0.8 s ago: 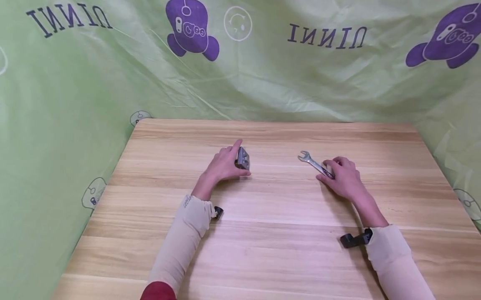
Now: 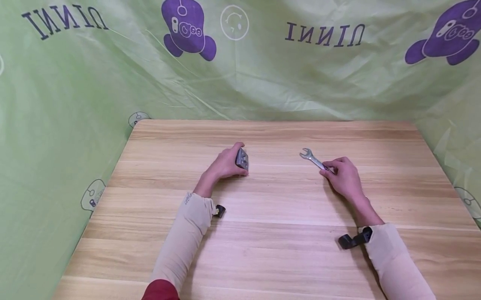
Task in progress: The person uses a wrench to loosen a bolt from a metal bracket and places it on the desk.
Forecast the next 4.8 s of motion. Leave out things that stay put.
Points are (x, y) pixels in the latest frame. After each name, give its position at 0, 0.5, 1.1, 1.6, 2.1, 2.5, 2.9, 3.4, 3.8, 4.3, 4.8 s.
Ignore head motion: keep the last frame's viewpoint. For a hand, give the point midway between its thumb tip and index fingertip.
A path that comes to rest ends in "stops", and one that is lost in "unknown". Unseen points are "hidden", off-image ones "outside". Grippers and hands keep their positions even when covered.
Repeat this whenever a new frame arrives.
silver combination wrench: (331, 171) (335, 173) (334, 173) (334, 172) (325, 163) (318, 160) (311, 162) (304, 167) (304, 168) (312, 173) (319, 171)
square gray metal bracket: (242, 159) (242, 159) (243, 159) (243, 160) (246, 152) (250, 149) (252, 150) (259, 155) (262, 160) (273, 187) (271, 189)
silver hex bolt: (245, 158) (245, 159) (245, 159) (245, 159) (248, 151) (251, 148) (253, 149) (260, 154) (263, 158) (274, 184) (272, 187)
left hand: (246, 159) (247, 159) (247, 160) (247, 162) (250, 154) (255, 151) (258, 152) (265, 157) (268, 164) (275, 194) (273, 197)
right hand: (324, 168) (325, 166) (324, 165) (320, 160) (307, 155) (298, 151) (291, 155) (284, 161) (284, 165) (294, 182) (302, 180)

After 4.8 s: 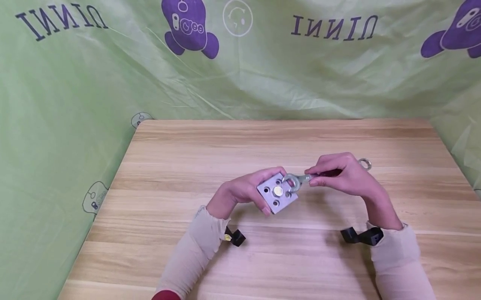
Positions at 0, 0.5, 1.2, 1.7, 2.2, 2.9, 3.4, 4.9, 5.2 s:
silver combination wrench: (328, 173) (328, 165) (316, 168) (325, 177) (327, 180) (322, 167) (318, 168) (322, 190) (328, 183)
square gray metal bracket: (277, 193) (271, 160) (272, 162) (281, 195) (285, 203) (269, 157) (273, 162) (287, 222) (284, 205)
silver hex bolt: (278, 191) (272, 159) (274, 160) (283, 191) (286, 200) (270, 155) (275, 159) (288, 220) (286, 203)
left hand: (279, 201) (277, 162) (278, 164) (284, 201) (285, 211) (276, 159) (280, 163) (289, 229) (287, 212)
right hand: (310, 183) (305, 164) (296, 167) (306, 188) (311, 192) (302, 165) (298, 167) (306, 209) (313, 195)

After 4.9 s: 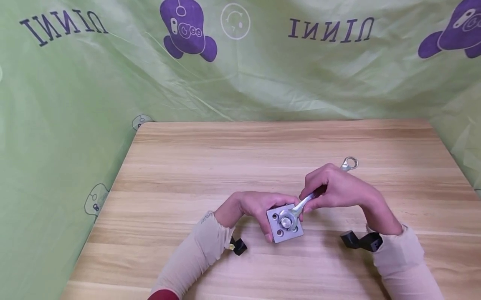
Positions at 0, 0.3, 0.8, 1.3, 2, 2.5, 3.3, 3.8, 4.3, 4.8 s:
silver combination wrench: (319, 191) (325, 184) (338, 164) (344, 161) (350, 163) (351, 163) (351, 165) stops
square gray metal bracket: (285, 223) (283, 206) (271, 182) (270, 181) (270, 181) (270, 181) (270, 182) (270, 181) (273, 182) (271, 175)
silver hex bolt: (286, 222) (284, 204) (274, 181) (271, 179) (271, 179) (271, 180) (272, 180) (271, 180) (274, 180) (273, 173)
left hand: (287, 230) (285, 214) (278, 187) (276, 184) (276, 185) (276, 185) (277, 186) (276, 185) (279, 184) (277, 176)
right hand: (304, 210) (311, 196) (322, 164) (328, 156) (332, 157) (334, 157) (335, 158) (334, 157) (323, 157) (289, 172)

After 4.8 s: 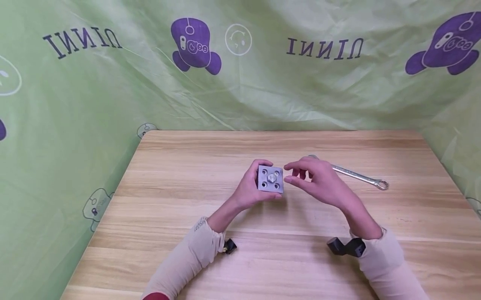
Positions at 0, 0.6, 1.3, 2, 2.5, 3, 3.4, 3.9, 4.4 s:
right hand: (287, 176) (274, 177) (276, 180) (273, 181) (274, 183) (278, 183) (277, 180) (276, 182) (277, 185)

